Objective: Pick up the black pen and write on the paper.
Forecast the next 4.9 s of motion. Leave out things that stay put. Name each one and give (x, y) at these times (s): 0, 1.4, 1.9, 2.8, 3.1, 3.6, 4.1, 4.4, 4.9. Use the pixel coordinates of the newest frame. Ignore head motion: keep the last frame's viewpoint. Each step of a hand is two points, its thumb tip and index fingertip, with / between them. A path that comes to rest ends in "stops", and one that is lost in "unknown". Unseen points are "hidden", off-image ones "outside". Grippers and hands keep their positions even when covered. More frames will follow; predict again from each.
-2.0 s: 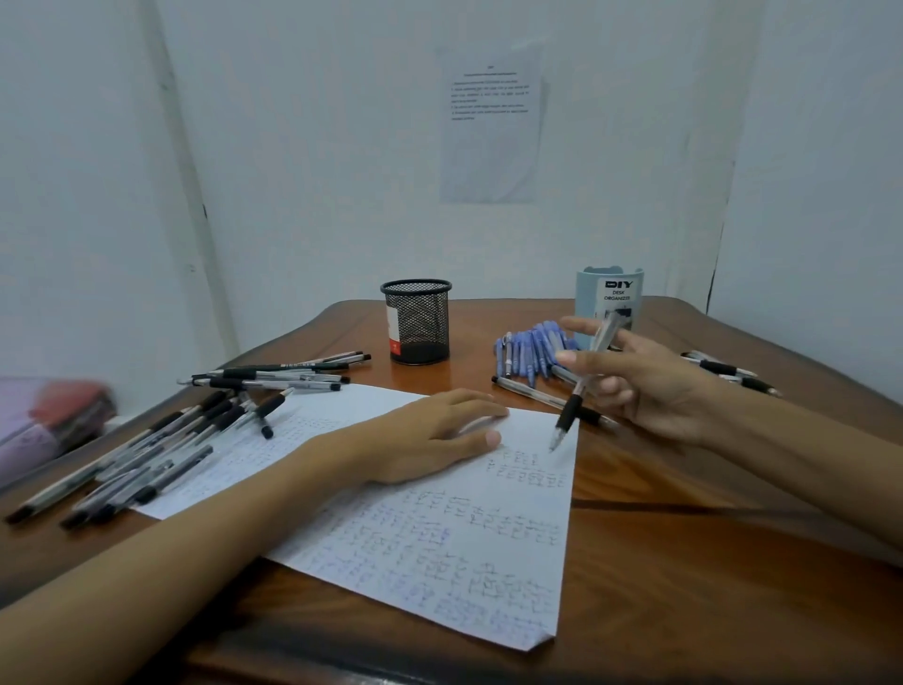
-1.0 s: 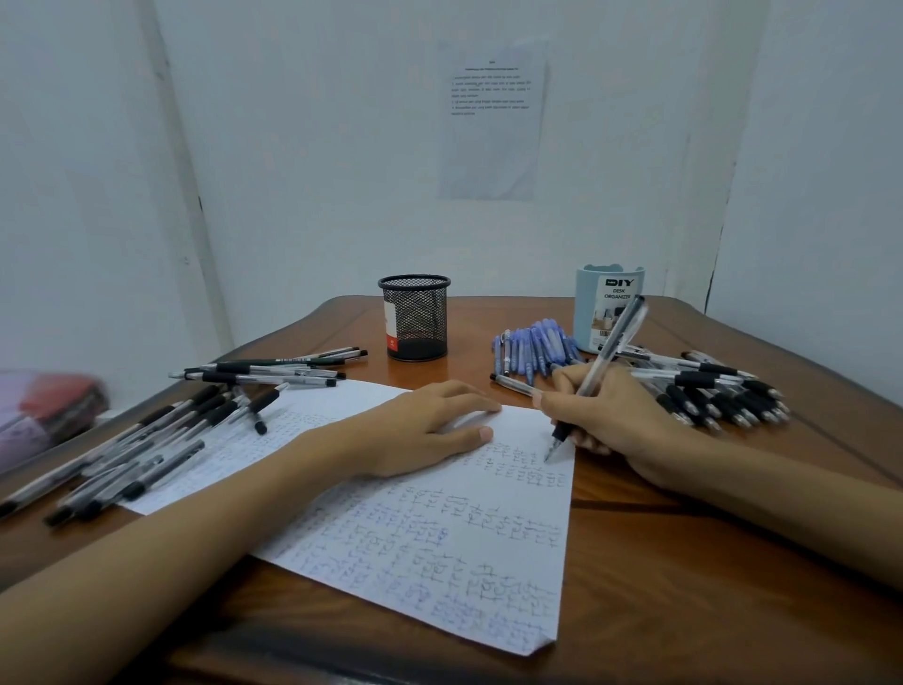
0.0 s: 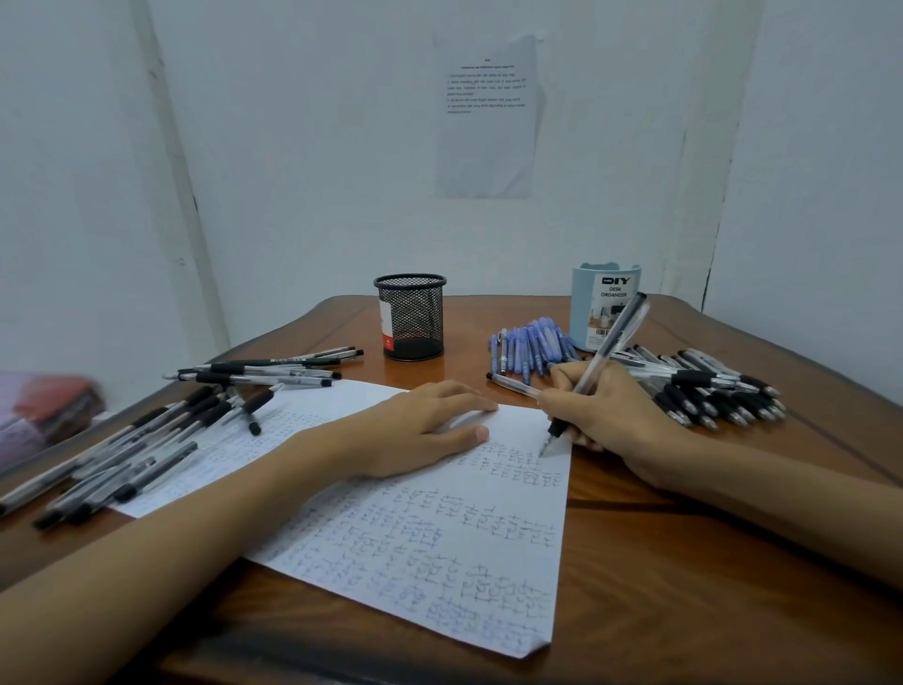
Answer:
clear pen with black grip: (594, 374) (584, 406) (596, 343) hidden hidden hidden hidden hidden hidden
clear pen with black grip: hidden hidden hidden hidden hidden (303, 369) (428, 318) (586, 362) (595, 403)
left hand: (491, 429)/(506, 404) (487, 426)/(505, 403) (488, 426)/(505, 402) (449, 403)/(462, 383) (303, 367)/(309, 347) (221, 390)/(217, 361) (307, 359)/(309, 327) (472, 394)/(473, 370) (505, 425)/(519, 400)
right hand: (532, 398)/(568, 410) (543, 343)/(529, 383) (580, 340)/(570, 319) (548, 320)/(534, 310) (346, 346)/(354, 347) (310, 371)/(311, 360) (433, 258)/(425, 271) (588, 283)/(566, 274) (552, 346)/(542, 328)

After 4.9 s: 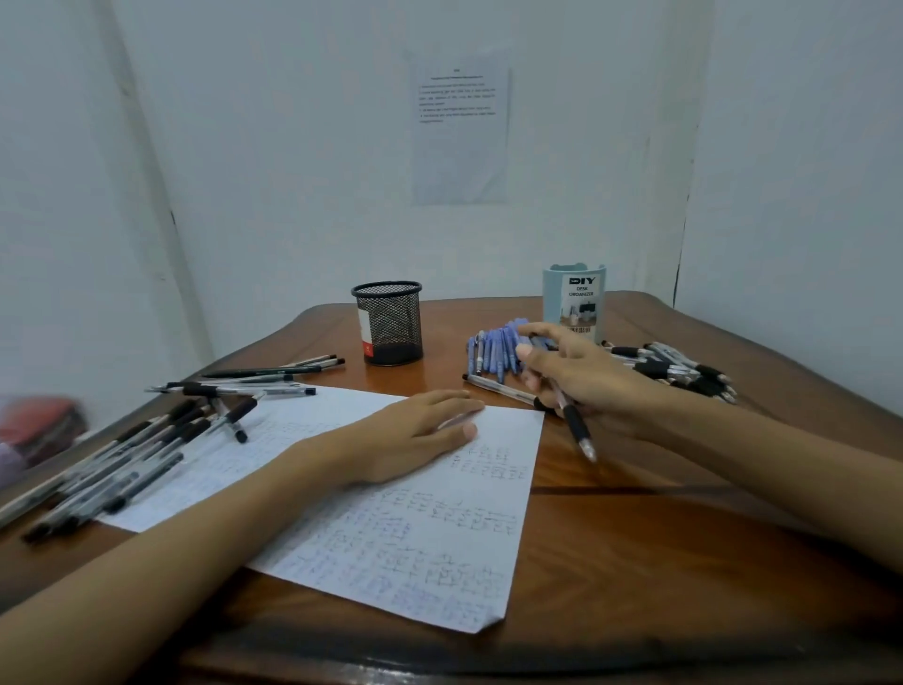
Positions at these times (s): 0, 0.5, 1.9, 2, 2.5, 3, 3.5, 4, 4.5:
clear pen with black grip: (562, 398) (556, 384) (557, 373) (553, 375) (557, 372) (564, 366) (574, 344) (547, 387) (607, 328)
right hand: (519, 346)/(510, 329) (500, 357)/(516, 344) (502, 402)/(538, 412) (500, 400)/(537, 413) (504, 397)/(538, 407) (508, 392)/(543, 400) (524, 319)/(533, 376) (511, 339)/(487, 363) (591, 324)/(590, 307)

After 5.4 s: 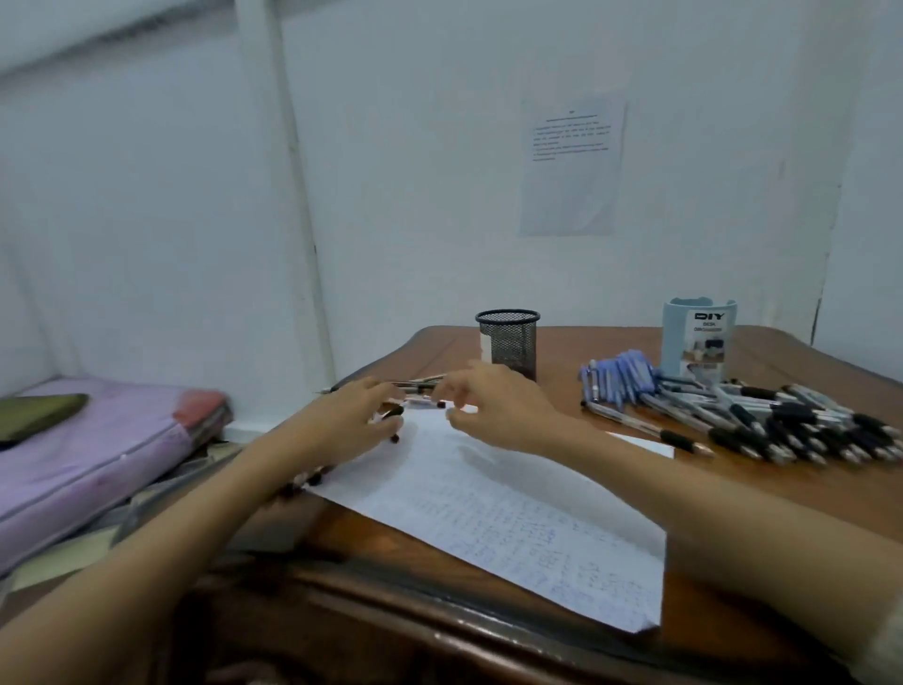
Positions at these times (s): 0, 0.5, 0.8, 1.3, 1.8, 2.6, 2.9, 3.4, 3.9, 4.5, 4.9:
clear pen with black grip: hidden hidden hidden (640, 382) (643, 377) (686, 412) (689, 413) (687, 411) (687, 412) (690, 406) (694, 400)
left hand: (405, 412)/(413, 391) (283, 436)/(294, 429) (297, 414)/(306, 407) (519, 404)/(522, 394) (576, 437)/(583, 419) stops
right hand: (444, 400)/(426, 384) (351, 455)/(333, 450) (404, 412)/(351, 365) (627, 357)/(631, 299) (630, 354)/(634, 340) (619, 388)/(619, 432) (614, 424)/(663, 447) (631, 434)/(668, 449) (630, 431)/(666, 446) (635, 428)/(666, 444) (625, 409)/(659, 435)

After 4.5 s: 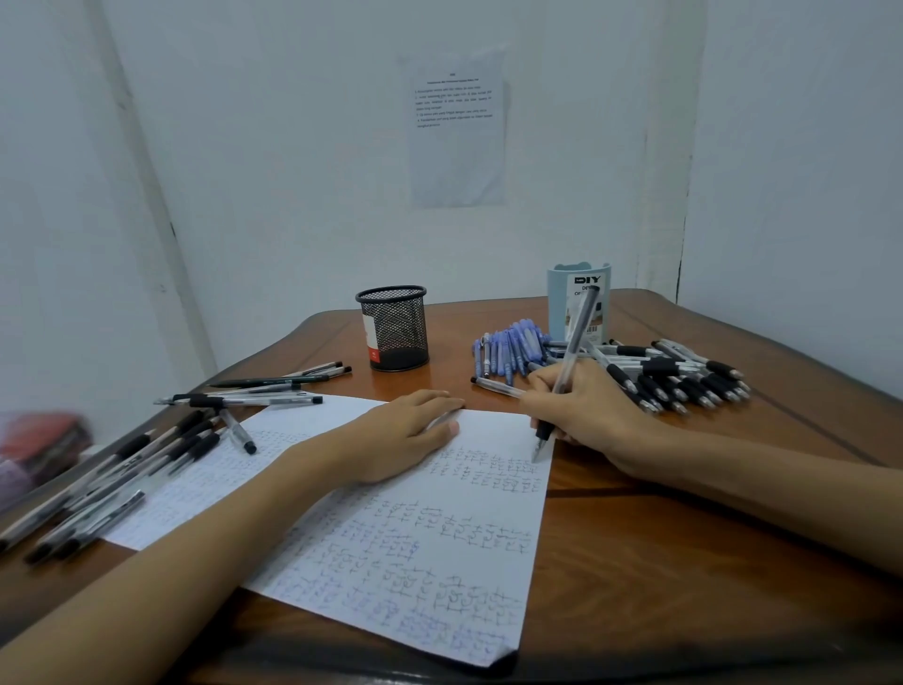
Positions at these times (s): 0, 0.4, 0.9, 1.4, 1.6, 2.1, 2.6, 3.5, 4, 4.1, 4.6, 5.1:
clear pen with black grip: (566, 371) (569, 365) (563, 386) (572, 347) (606, 342) hidden hidden hidden hidden hidden hidden hidden
clear pen with black grip: hidden hidden hidden hidden hidden hidden hidden (260, 376) (536, 363) (551, 373) (555, 376) (601, 362)
left hand: (460, 421)/(472, 397) (461, 420)/(473, 396) (458, 420)/(464, 396) (459, 419)/(469, 397) (460, 418)/(469, 396) (425, 390)/(427, 355) (156, 428)/(169, 402) (142, 446)/(145, 436) (389, 389)/(391, 373) (439, 396)/(434, 384) (482, 432)/(488, 396) (482, 434)/(487, 396)
right hand: (517, 401)/(545, 414) (506, 382)/(538, 405) (531, 330)/(505, 354) (553, 341)/(546, 325) (604, 335)/(602, 312) (574, 330)/(578, 321) (242, 400)/(179, 400) (272, 380)/(271, 370) (514, 323)/(514, 319) (535, 347)/(542, 316) (533, 338)/(540, 317) (564, 323)/(580, 343)

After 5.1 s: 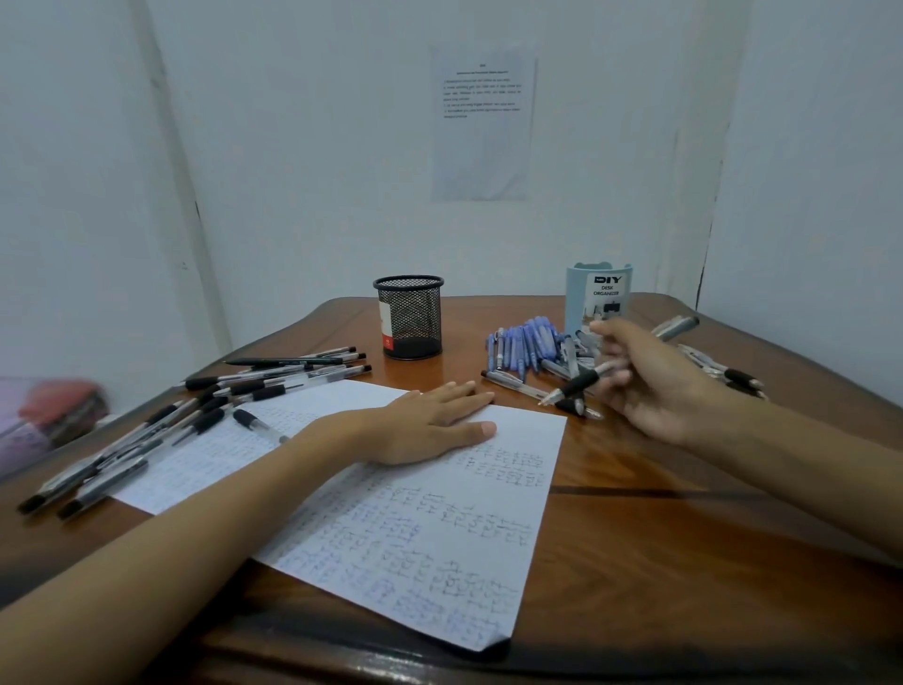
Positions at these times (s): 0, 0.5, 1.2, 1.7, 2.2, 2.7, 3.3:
clear pen with black grip: (618, 362) (594, 365) (588, 378) (588, 376) (592, 370) (601, 358) (590, 377)
right hand: (583, 320)/(598, 341) (507, 389)/(562, 418) (528, 395)/(558, 416) (531, 396)/(558, 415) (530, 388)/(561, 412) (530, 351)/(558, 398) (562, 312)/(527, 342)

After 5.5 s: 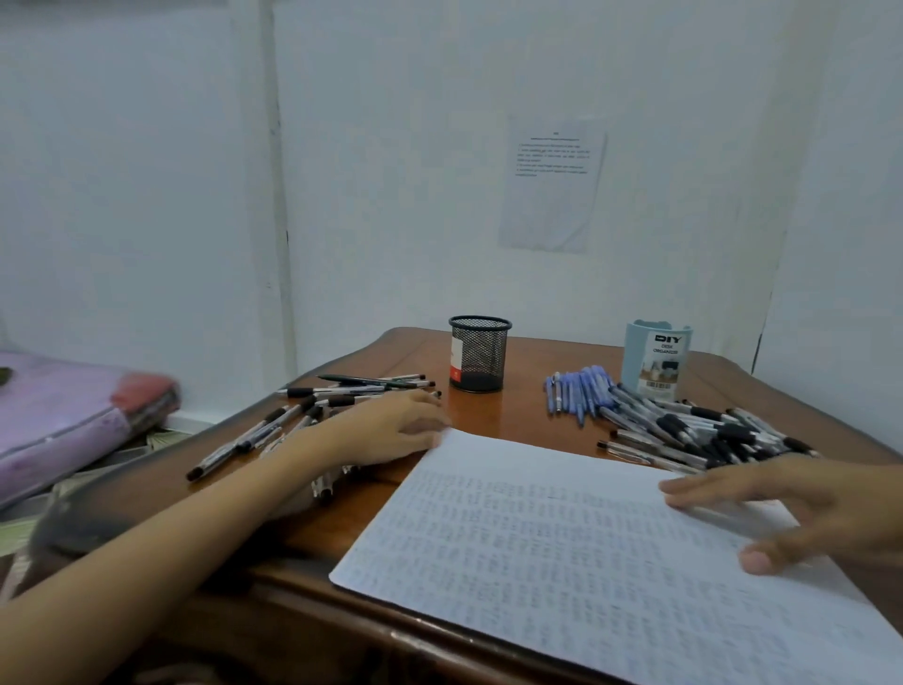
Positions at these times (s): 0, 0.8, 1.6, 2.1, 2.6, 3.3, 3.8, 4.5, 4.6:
clear pen with black grip: hidden (399, 412) (467, 395) (468, 397) (453, 397) (465, 398) (468, 397) stops
white sheet of paper with handwriting: (593, 544) (498, 526) stops
left hand: (443, 429)/(459, 416) (359, 398)/(362, 397) (399, 402)/(408, 391) (398, 412)/(407, 405) stops
right hand: (748, 588)/(658, 513) (390, 385)/(394, 403) (461, 390)/(465, 353) (458, 384)/(468, 393) (430, 384)/(407, 400) (419, 430)/(447, 437) (423, 425)/(449, 434) (429, 424)/(453, 433) (432, 425)/(454, 431)

